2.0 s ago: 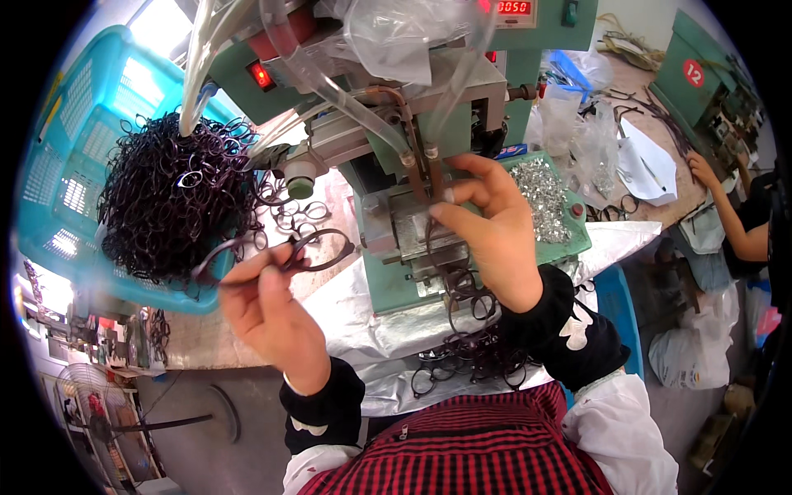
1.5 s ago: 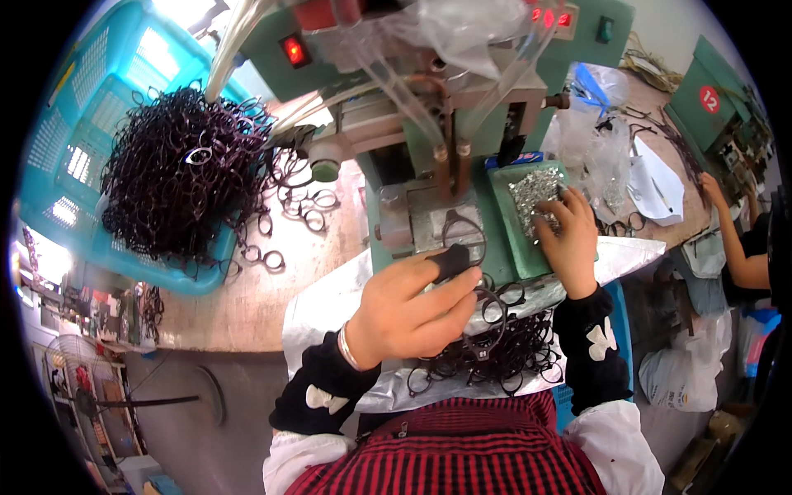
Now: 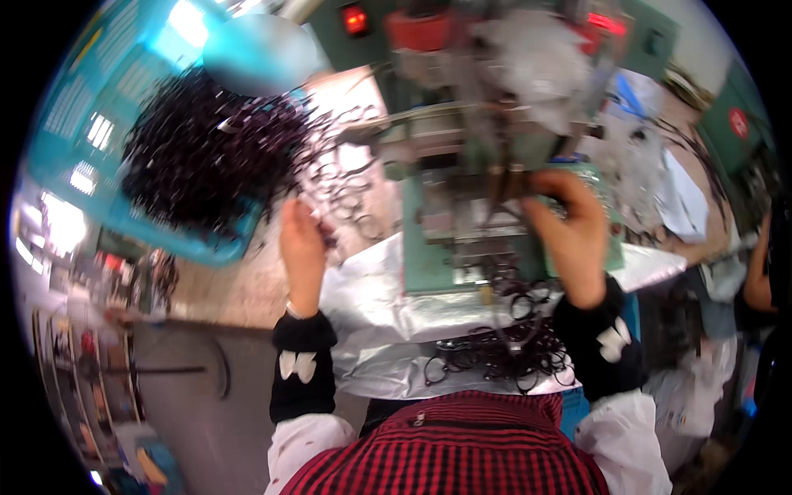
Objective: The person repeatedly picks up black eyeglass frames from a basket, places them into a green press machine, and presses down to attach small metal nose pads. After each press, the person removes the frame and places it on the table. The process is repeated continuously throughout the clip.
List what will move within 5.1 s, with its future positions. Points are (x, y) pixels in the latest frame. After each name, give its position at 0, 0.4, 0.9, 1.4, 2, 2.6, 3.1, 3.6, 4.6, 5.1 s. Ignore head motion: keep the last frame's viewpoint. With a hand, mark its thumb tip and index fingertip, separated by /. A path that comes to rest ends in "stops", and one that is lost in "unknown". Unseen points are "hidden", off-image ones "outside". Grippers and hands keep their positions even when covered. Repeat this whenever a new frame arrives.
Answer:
turquoise plastic basket: (155, 124) (155, 124) (155, 124) (155, 124) (159, 137) (196, 106) stops
black eyeglass frame: (316, 226) (323, 199) (517, 271) (509, 273) (509, 273) (509, 273) hidden hidden hidden hidden
black eyeglass frame: hidden hidden hidden hidden hidden (359, 231) (393, 262) (375, 160) (511, 275) (511, 275)
left hand: (307, 206)/(315, 209) (308, 212)/(309, 202) (503, 293)/(507, 289) (207, 216)/(166, 219) (164, 242)/(155, 235) (353, 245)/(361, 237) (379, 281)/(362, 278) (365, 171)/(351, 156) (320, 307)/(316, 294) (260, 258)/(259, 257)
right hand: (528, 205)/(533, 182) (508, 201)/(522, 160) (575, 221)/(582, 204) (589, 211)/(591, 202) (578, 210)/(579, 199) (513, 205)/(533, 165) (503, 206)/(522, 161) (506, 216)/(525, 159) (578, 218)/(580, 208) (571, 205)/(571, 200)

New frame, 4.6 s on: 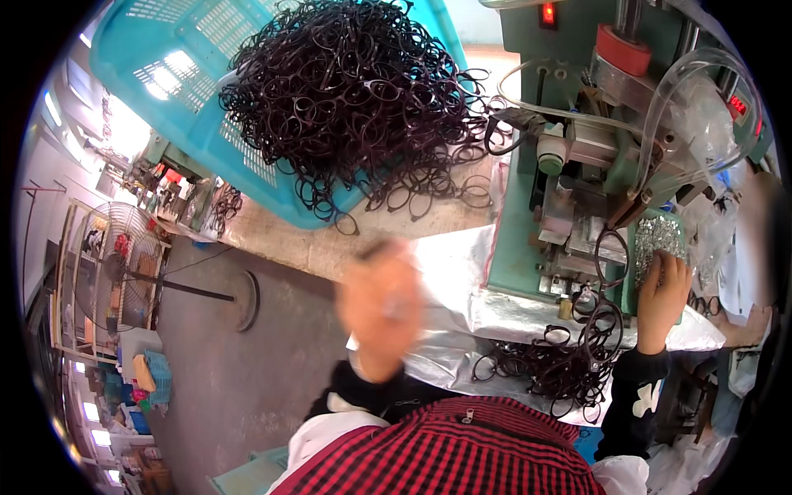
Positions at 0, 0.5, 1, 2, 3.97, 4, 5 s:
black eyeglass frame: hidden hidden (407, 137) (594, 290) (595, 287) (595, 287) hidden
black eyeglass frame: hidden hidden hidden hidden (467, 195) (482, 185) (610, 294)
left hand: (410, 275)/(412, 261) (338, 209)/(338, 207) (393, 109)/(400, 127) (607, 268)/(599, 315) (457, 203)/(455, 187) (455, 186)/(453, 164) (571, 327)/(591, 316)
right hand: (656, 261)/(660, 253) (654, 247)/(655, 242) (663, 257)/(661, 242) (661, 259)/(668, 254) (610, 225)/(629, 191) (608, 225)/(626, 189) (680, 247)/(685, 242)

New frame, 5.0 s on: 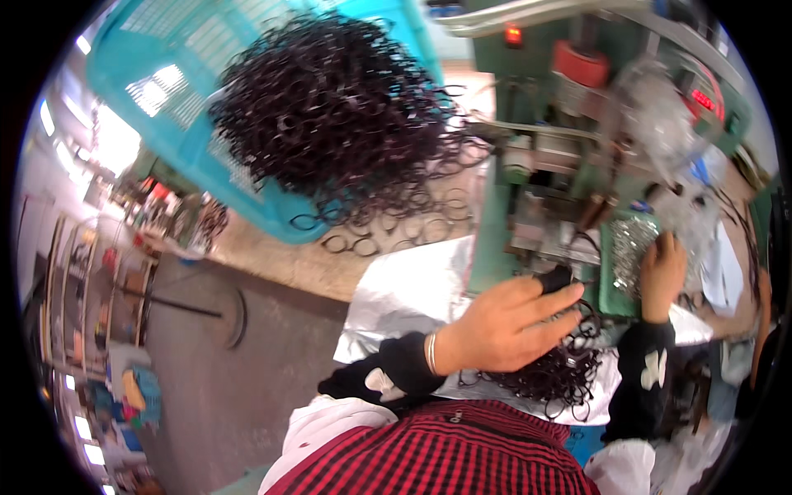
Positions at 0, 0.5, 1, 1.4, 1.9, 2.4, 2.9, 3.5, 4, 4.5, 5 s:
black eyeglass frame: (350, 244) (345, 247) (384, 212) (430, 222) (576, 292) (571, 296) (573, 294) (573, 294) (573, 294) hidden hidden
black eyeglass frame: hidden hidden hidden hidden hidden hidden (315, 218) (412, 204) (437, 223) (577, 297) (568, 298)
left hand: (548, 329)/(566, 316) (348, 264)/(352, 254) (387, 222)/(386, 215) (415, 223)/(415, 220) (536, 301)/(545, 299) (546, 325)/(566, 315) (326, 231)/(330, 220) (416, 206)/(416, 203) (430, 209)/(461, 218) (586, 261)/(590, 301) (557, 324)/(568, 321)
right hand: (657, 245)/(661, 241) (636, 243)/(636, 236) (624, 260)/(628, 245) (584, 235)/(601, 206) (607, 253)/(612, 227) (622, 244)/(625, 238) (635, 235)/(636, 223) (621, 261)/(622, 250) (584, 232)/(604, 194) (632, 262)/(638, 252) (635, 245)/(636, 237)

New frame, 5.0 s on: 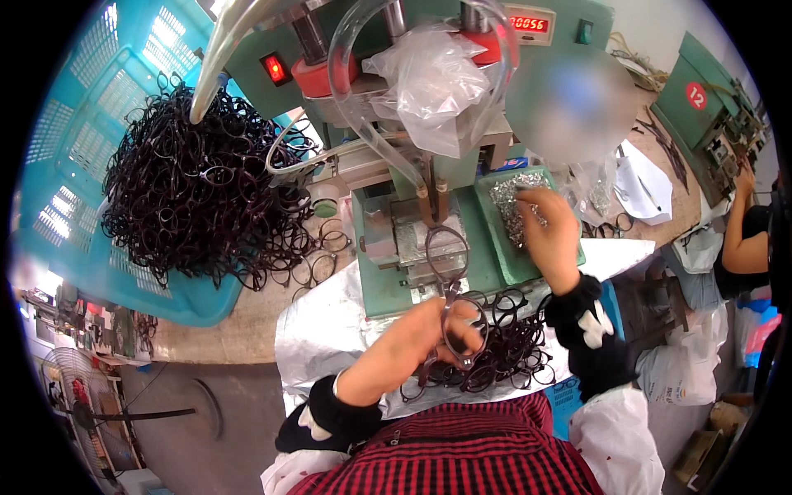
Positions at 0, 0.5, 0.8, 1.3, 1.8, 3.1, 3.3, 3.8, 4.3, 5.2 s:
black eyeglass frame: hidden hidden (300, 291) (309, 268) (452, 298) (457, 292) (457, 292) (457, 292) hidden hidden
black eyeglass frame: hidden hidden hidden hidden hidden hidden (266, 255) (281, 258) (456, 297) (459, 290)
left hand: (450, 322)/(469, 311) (277, 400)/(332, 391) (284, 282)/(301, 269) (298, 266)/(298, 264) (428, 320)/(429, 320) (267, 276)/(264, 267) (289, 264)/(281, 262) (271, 254)/(291, 249) (444, 274)/(471, 303) (206, 296)/(209, 297)
right hand: (525, 205)/(524, 197) (522, 198)/(521, 189) (553, 248)/(555, 237) (452, 223)/(464, 183) (485, 227)/(483, 199) (559, 244)/(562, 237) (523, 241)/(520, 230) (451, 222)/(464, 188) (522, 218)/(525, 205) (535, 200)/(532, 192)

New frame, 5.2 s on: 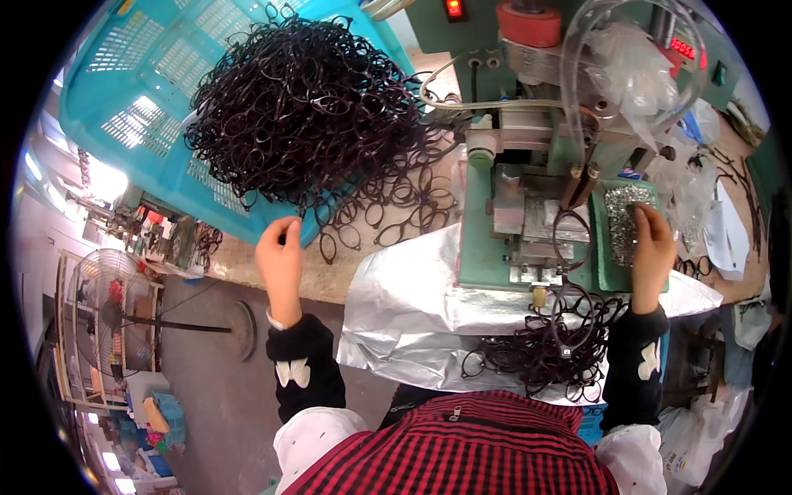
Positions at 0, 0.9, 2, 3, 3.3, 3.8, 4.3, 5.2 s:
black eyeglass frame: (301, 215) (405, 221) (568, 277) (568, 279) (568, 279) hidden hidden hidden
black eyeglass frame: hidden hidden hidden (347, 203) (416, 229) (421, 105) (568, 274) (567, 277)
left hand: (290, 222)/(292, 224) (392, 210)/(397, 216) (555, 288)/(560, 287) (347, 227)/(334, 198) (424, 221)/(427, 222) (437, 110)/(453, 94) (567, 250)/(590, 283) (411, 192)/(410, 188)
right hand: (642, 214)/(640, 205) (630, 214)/(629, 204) (581, 241)/(581, 235) (653, 269)/(656, 260) (583, 204)/(595, 172) (575, 210)/(597, 161) (629, 239)/(633, 232) (641, 238)/(644, 230)

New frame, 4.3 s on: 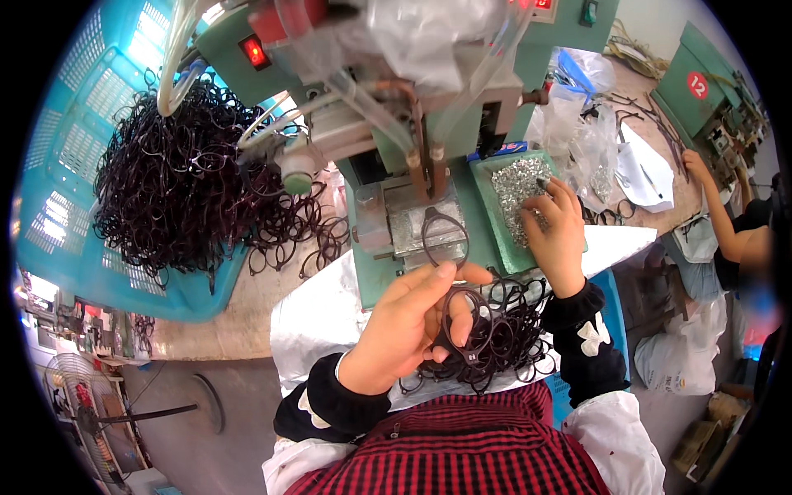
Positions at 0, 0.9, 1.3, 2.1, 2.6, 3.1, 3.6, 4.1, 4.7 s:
black eyeglass frame: hidden (288, 210) (279, 224) (432, 279) (453, 282) (458, 280) (458, 280) (458, 280) hidden
black eyeglass frame: hidden hidden hidden hidden hidden (304, 241) (277, 255) (308, 229) (451, 287)
left hand: (445, 255)/(485, 278) (301, 229)/(299, 226) (281, 226)/(282, 227) (413, 316)/(414, 317) (440, 299)/(450, 296) (306, 248)/(303, 242) (273, 255)/(262, 244) (307, 236)/(294, 217) (434, 306)/(430, 315)
right hand: (528, 214)/(530, 206) (541, 210)/(542, 200) (497, 219)/(496, 202) (462, 232)/(456, 180) (504, 186)/(505, 180) (551, 191)/(546, 184) (553, 232)/(556, 223) (450, 208)/(463, 165) (491, 213)/(487, 189)

